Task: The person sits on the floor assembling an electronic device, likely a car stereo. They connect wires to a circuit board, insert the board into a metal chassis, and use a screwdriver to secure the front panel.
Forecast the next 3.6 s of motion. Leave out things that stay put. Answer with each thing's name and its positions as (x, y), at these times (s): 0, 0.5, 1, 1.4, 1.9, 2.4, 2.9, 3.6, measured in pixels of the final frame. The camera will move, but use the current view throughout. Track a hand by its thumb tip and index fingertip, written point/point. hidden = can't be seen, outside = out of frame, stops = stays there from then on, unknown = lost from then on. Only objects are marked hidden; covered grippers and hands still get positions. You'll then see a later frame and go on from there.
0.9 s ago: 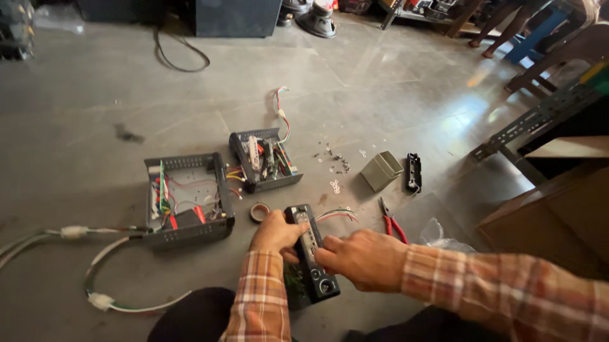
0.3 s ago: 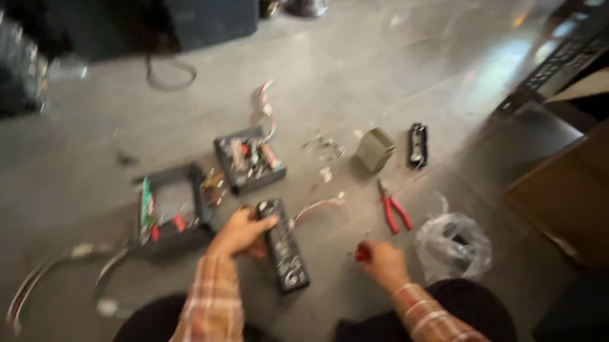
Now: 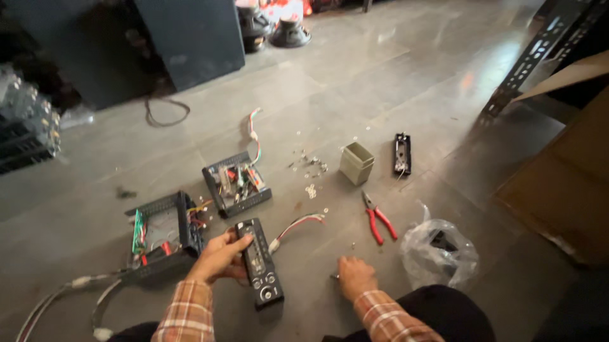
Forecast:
black car stereo with wires: (257, 263) (265, 267) outside outside outside (1, 330) (1, 330) hidden
black front panel with green circuit board: (188, 224) (188, 224) (188, 224) (188, 224) (188, 224) (188, 224) (208, 221) (236, 203)
left hand: (249, 238)/(252, 238) (273, 237)/(268, 223) (110, 190)/(99, 175) outside outside (177, 235)/(165, 239) (212, 220)/(199, 222) (236, 210)/(231, 212)
right hand: (347, 271)/(345, 267) (345, 277)/(346, 275) (350, 279)/(347, 268) (333, 282)/(330, 271) (331, 287)/(329, 278) (360, 284)/(359, 276) (353, 285)/(353, 270) (349, 286)/(351, 265)

